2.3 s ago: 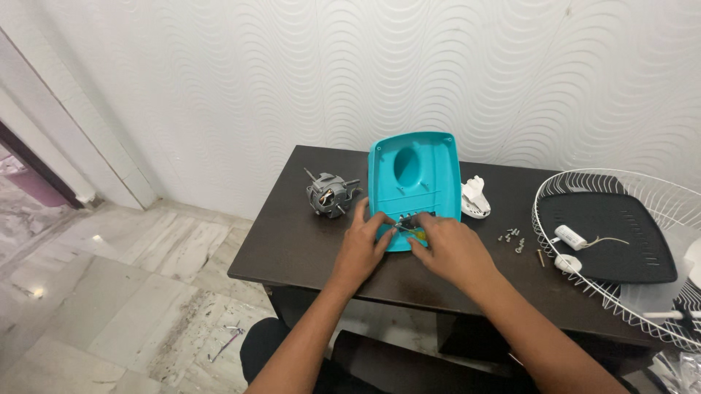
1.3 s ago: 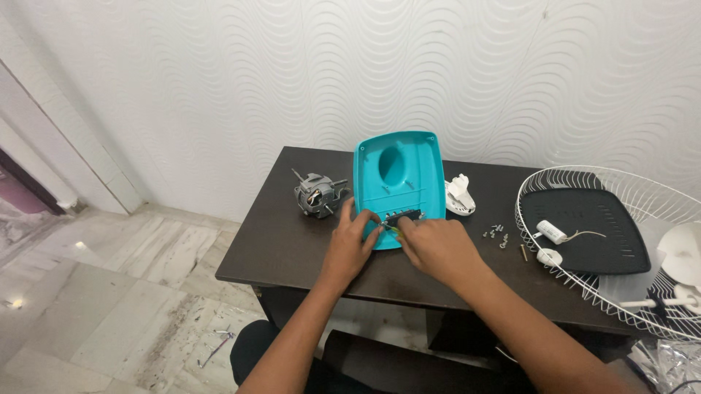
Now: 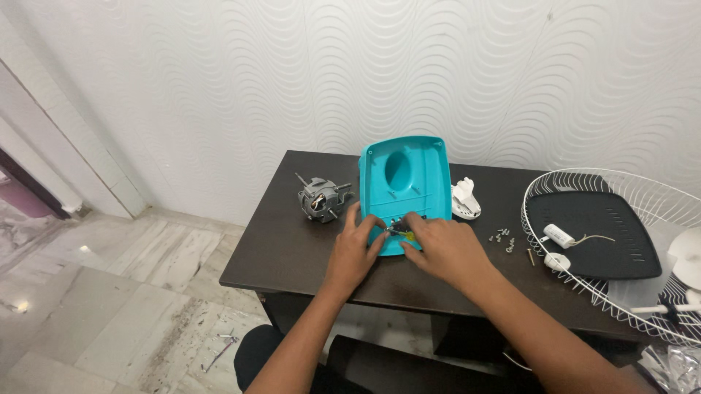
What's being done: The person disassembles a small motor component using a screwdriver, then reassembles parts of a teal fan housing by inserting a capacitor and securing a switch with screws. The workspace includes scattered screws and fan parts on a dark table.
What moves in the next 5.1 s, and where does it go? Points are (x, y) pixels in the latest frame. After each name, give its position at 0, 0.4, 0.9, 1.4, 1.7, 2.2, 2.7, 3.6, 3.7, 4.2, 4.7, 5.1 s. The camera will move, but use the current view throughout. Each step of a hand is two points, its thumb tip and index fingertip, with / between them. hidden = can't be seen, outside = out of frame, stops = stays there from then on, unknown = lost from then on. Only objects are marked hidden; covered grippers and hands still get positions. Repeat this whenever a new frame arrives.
yellow-handled screwdriver: (406, 234) (399, 234) (398, 237) (398, 235) (399, 234) (399, 237) (403, 238) (430, 225) (417, 223) (417, 219) (418, 219) (424, 216)
left hand: (387, 235)/(380, 225) (386, 236)/(379, 227) (386, 237)/(379, 229) (387, 238)/(380, 230) (386, 236)/(380, 228) (388, 240)/(383, 226) (390, 243)/(386, 224) (391, 251)/(388, 223) (391, 250)/(387, 222) (391, 247)/(390, 223) stops
right hand: (403, 242)/(411, 229) (402, 240)/(418, 239) (400, 244)/(417, 246) (398, 241)/(414, 246) (404, 246)/(407, 231) (403, 247)/(411, 245) (409, 241)/(411, 245) (420, 256)/(418, 230) (409, 253)/(408, 226) (402, 247)/(404, 226) (400, 245)/(405, 222) (406, 241)/(413, 221)

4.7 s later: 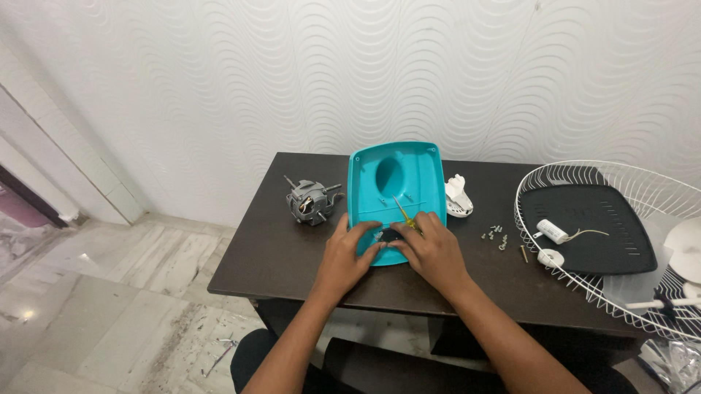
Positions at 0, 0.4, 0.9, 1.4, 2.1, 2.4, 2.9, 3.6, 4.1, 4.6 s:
yellow-handled screwdriver: (409, 219) (415, 215) (418, 215) (444, 234) (449, 241) (446, 240) (439, 244) (412, 247) (399, 250) (423, 251)
right hand: (391, 246)/(395, 223) (397, 241)/(403, 221) (401, 242)/(402, 220) (437, 233)/(443, 225) (446, 236)/(442, 235) (441, 240)/(439, 237) (431, 242)/(431, 234) (407, 253)/(404, 236) (394, 255)/(391, 243) (385, 246)/(386, 249)

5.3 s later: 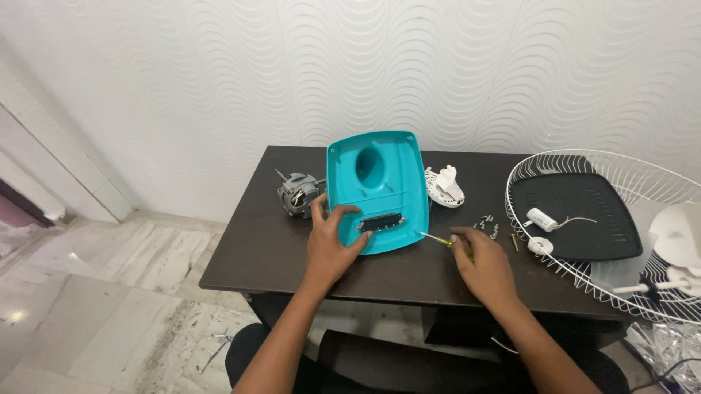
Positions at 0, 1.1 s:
teal fan base housing: (377, 192) (361, 202)
black switch block: (381, 222) (362, 234)
left hand: (368, 235)/(356, 212) (336, 216)/(328, 201)
right hand: (453, 238)/(451, 230) (418, 225)/(418, 209)

